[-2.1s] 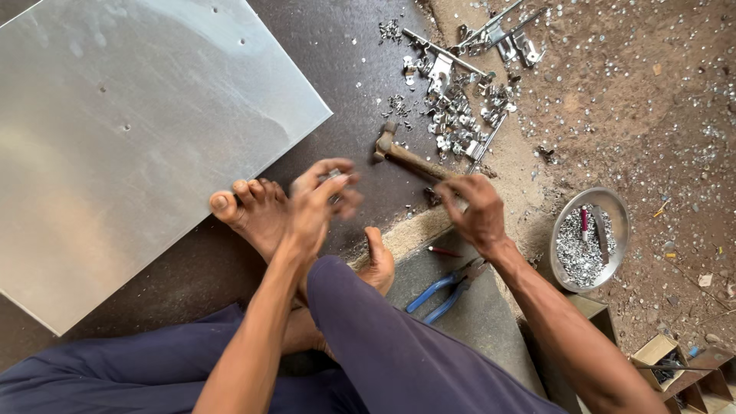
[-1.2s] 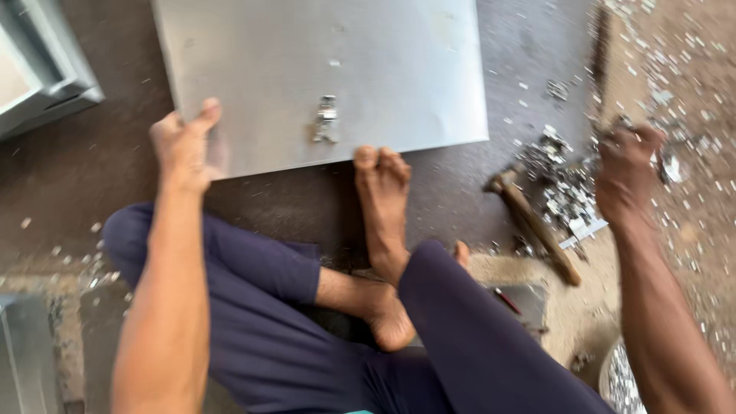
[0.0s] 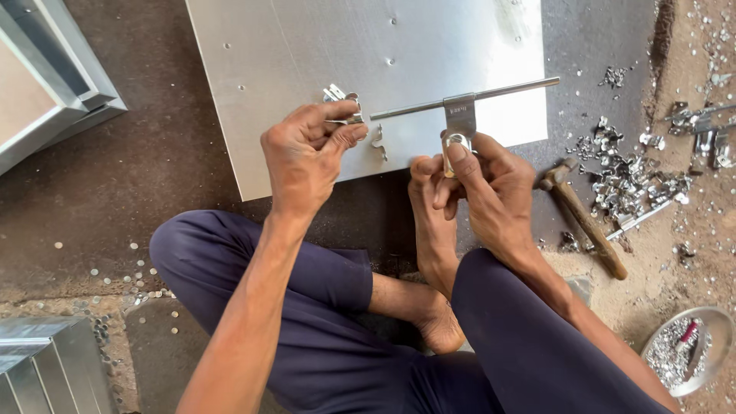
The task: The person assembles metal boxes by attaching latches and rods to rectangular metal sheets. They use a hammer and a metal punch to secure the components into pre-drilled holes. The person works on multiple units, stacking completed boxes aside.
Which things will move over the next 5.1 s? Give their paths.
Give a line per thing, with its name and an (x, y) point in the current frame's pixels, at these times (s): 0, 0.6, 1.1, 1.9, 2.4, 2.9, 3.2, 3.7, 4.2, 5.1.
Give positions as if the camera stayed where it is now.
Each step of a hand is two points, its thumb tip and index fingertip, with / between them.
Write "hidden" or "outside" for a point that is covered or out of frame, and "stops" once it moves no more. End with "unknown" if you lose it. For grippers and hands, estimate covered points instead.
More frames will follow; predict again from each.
latch rod with hasp plate: (460, 107) (472, 142) (417, 217) (462, 117) (419, 117) (388, 120) (393, 125) (392, 123) (396, 124) (391, 130)
small metal latch staple: (335, 94) (335, 94) (335, 94) (371, 103) (399, 114) (423, 124) (426, 132) (422, 129) (426, 130) (423, 136)
small metal rod guide bracket: (378, 140) (381, 146) (405, 127) (470, 88) (424, 97) (385, 102) (391, 109) (387, 107) (396, 107) (378, 74)
small metal rod guide bracket: (354, 108) (448, 142) (411, 237) (427, 119) (397, 128) (388, 138) (395, 145) (391, 143) (396, 144) (382, 146)
left hand: (360, 124)/(353, 107) (390, 152)/(401, 122) (390, 136)/(396, 129) (372, 106)/(373, 99) (370, 168)/(370, 157) (380, 153)/(378, 136) (383, 157)/(382, 143) (382, 155)/(381, 141) (390, 100)/(375, 87) (386, 144)/(379, 49)
right hand: (454, 149)/(441, 152) (494, 155)/(483, 171) (443, 214)/(458, 235) (479, 144)/(454, 137) (440, 143)/(425, 131) (426, 139)/(409, 117) (432, 143)/(412, 121) (432, 137)/(413, 117) (430, 139)/(414, 117) (564, 268)/(567, 268)

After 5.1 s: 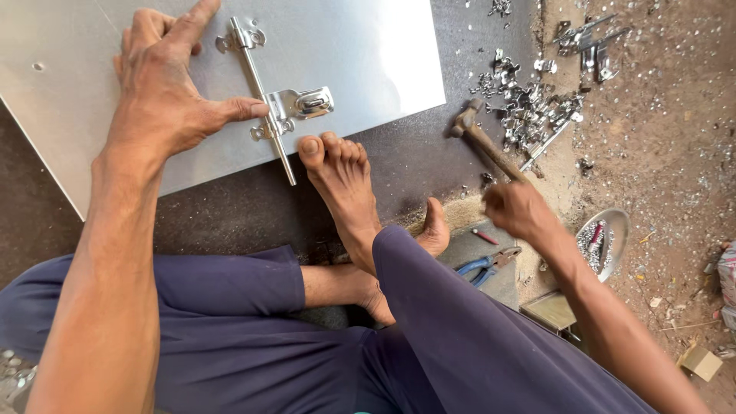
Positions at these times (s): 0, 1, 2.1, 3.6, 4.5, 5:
latch rod with hasp plate: (269, 106) (277, 97) (271, 93) (269, 93) (241, 107) (270, 103)
short red marking pencil: (484, 236) (286, 126) (246, 132) (202, 35) (330, 81) (331, 110)
left hand: (271, 121)/outside (279, 102)/(238, 21) (273, 96)/(237, 15) (274, 95)/(227, 2) (200, 98)/(199, 89) (308, 108)/(297, 80)
right hand: (489, 207)/(492, 207) (301, 124)/(295, 109) (262, 132)/(253, 122) (235, 33)/(223, 19) (327, 86)/(322, 77) (328, 111)/(323, 95)

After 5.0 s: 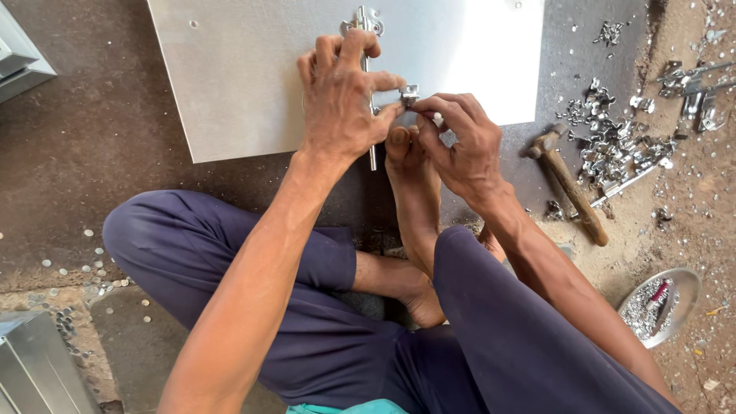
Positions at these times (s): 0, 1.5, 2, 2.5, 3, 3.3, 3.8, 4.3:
rectangular sheet-metal box lid: (351, 60) (351, 60) (385, 58) (396, 80) (412, 116) stops
wooden-handled hammer: (569, 186) (569, 186) (569, 186) (569, 186) (550, 186) (569, 188) (514, 184) (475, 169)
latch rod with hasp plate: (371, 101) hidden (356, 195) (356, 195) (356, 195) (356, 195) hidden hidden
round-headed metal punch: hidden hidden hidden hidden hidden (311, 119) (383, 103) (392, 105)
short red marking pencil: (435, 116) hidden hidden hidden hidden hidden (525, 146) (525, 146)
small metal latch staple: (409, 97) (472, 150) (488, 147) (502, 144) (514, 141) stops
left hand: (402, 112)/(400, 85) (346, 195)/(360, 170) (274, 88)/(294, 108) (310, 146)/(323, 141) (365, 242)/(353, 238) (343, 145)/(343, 128) (384, 116)/(386, 99) (385, 110)/(385, 104)
right hand: (424, 118)/(424, 102) (468, 150)/(477, 144) (552, 90)/(540, 109) (517, 130)/(516, 138) (553, 200)/(569, 191) (577, 219)/(583, 209) (532, 251)/(527, 227) (501, 225)/(496, 200)

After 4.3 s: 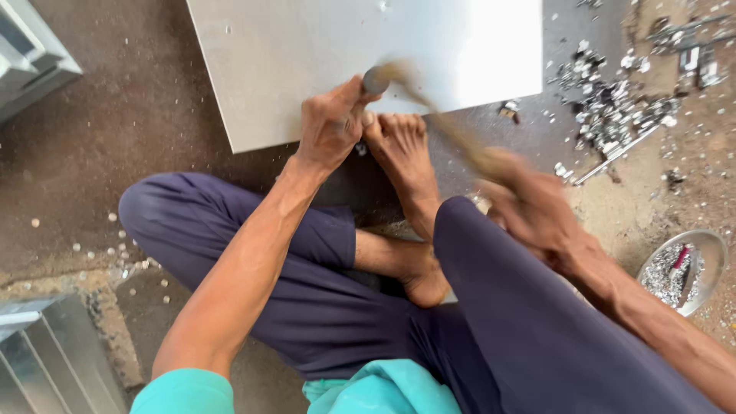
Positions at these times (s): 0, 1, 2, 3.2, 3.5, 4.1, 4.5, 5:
rectangular sheet-metal box lid: (370, 54) (370, 54) (370, 54) (370, 54) (402, 34) (334, 31) stops
wooden-handled hammer: (451, 129) (493, 123) (610, 90) (526, 135) (601, 43) (392, 100) (513, 35) (447, 67)
round-headed metal punch: (375, 82) (416, 78) (439, 40) (449, 71) (193, 58) (291, 8) (344, 19) (329, 9)
left hand: (369, 88)/(368, 82) (401, 83)/(404, 75) (432, 63)/(439, 44) (424, 79)/(427, 70) (184, 56)/(190, 52) (327, 37)/(331, 26) (355, 42)/(354, 26) (357, 26)/(355, 15)
right hand: (488, 187)/(483, 165) (517, 188)/(514, 177) (556, 180)/(546, 159) (524, 196)/(515, 186) (537, 79)/(562, 80) (435, 157)/(439, 139) (491, 142)/(481, 125) (474, 145)/(473, 135)

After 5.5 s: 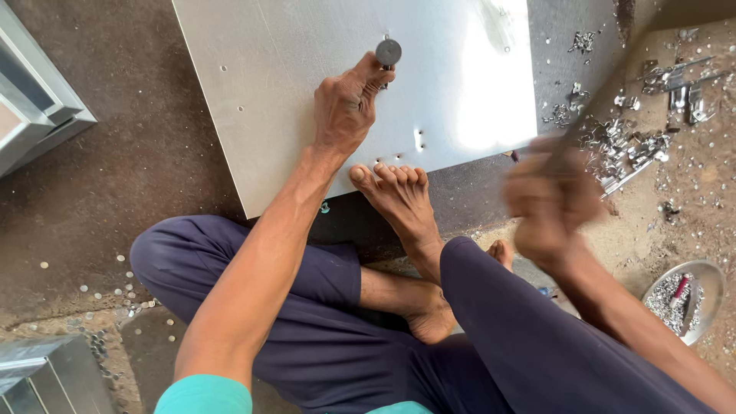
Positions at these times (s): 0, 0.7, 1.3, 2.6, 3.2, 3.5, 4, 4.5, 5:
rectangular sheet-metal box lid: (362, 86) (362, 86) (362, 86) (362, 86) (362, 86) (362, 86) (362, 86) (362, 86) (355, 71)
wooden-handled hammer: (604, 98) (500, 234) (473, 234) stops
latch rod with hasp plate: hidden (292, 213) (348, 196) (320, 216) stops
round-headed metal punch: (388, 55) (337, 203) hidden (370, 248) stops
small metal rod guide bracket: (325, 207) hidden hidden (286, 202) (378, 150) (381, 159) (376, 109) (372, 98) hidden
left hand: (391, 74)/(389, 67) (336, 211)/(336, 206) (347, 207)/(321, 160) (277, 218)/(275, 201) (380, 180)/(377, 158) (378, 182)/(376, 164) (361, 118)/(360, 110) (361, 101)/(358, 96) (324, 179)/(322, 149)
right hand: (524, 165)/(514, 149) (514, 254)/(517, 235) (506, 173)/(516, 157) (553, 100)/(550, 99) (395, 172)/(394, 162) (408, 164)/(403, 154) (392, 107)/(395, 92) (389, 110)/(377, 77) (405, 11)/(428, 6)

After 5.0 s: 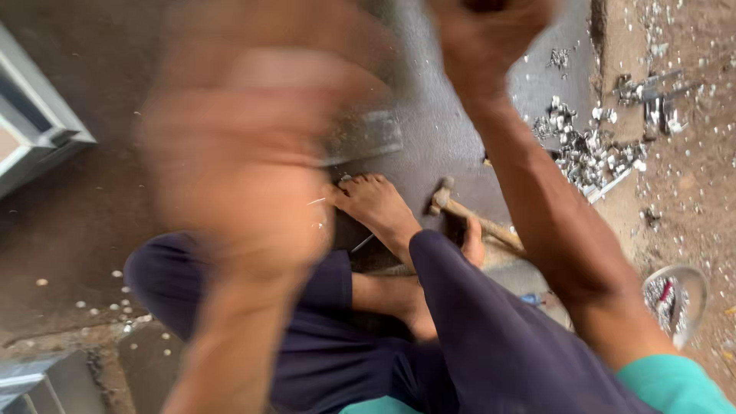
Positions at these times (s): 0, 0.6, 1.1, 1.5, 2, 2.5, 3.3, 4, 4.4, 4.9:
rectangular sheet-metal box lid: (366, 70) (367, 67) (309, 31) (305, 35) (320, 88) (334, 102) (330, 110) (343, 78) (360, 72) (386, 83)
wooden-handled hammer: (481, 224) (481, 224) (481, 224) (481, 224) (481, 224) (494, 231) (429, 195) (455, 46) (458, 58) (439, 124)
dark iron anvil block: (362, 138) (369, 140) (373, 141) (376, 109) hidden hidden hidden (387, 139) stops
left hand: (340, 144)/(341, 119) (390, 128)/(396, 138) (318, 77)/(325, 78) (319, 70)/(324, 72) (351, 156)/(353, 153) (355, 154)/(338, 139) (360, 161)/(335, 139) (347, 133)/(350, 136) (375, 135)/(365, 123) (371, 136)/(355, 119)
right hand: (415, 25)/(435, 20) (429, 95)/(421, 113) (367, 170)/(394, 92) (378, 85)/(392, 78) (446, 138)/(449, 132) (518, 256)/(522, 246) (447, 205)/(450, 209) (440, 131)/(468, 109) (455, 140)/(474, 137) (477, 188)/(479, 207)

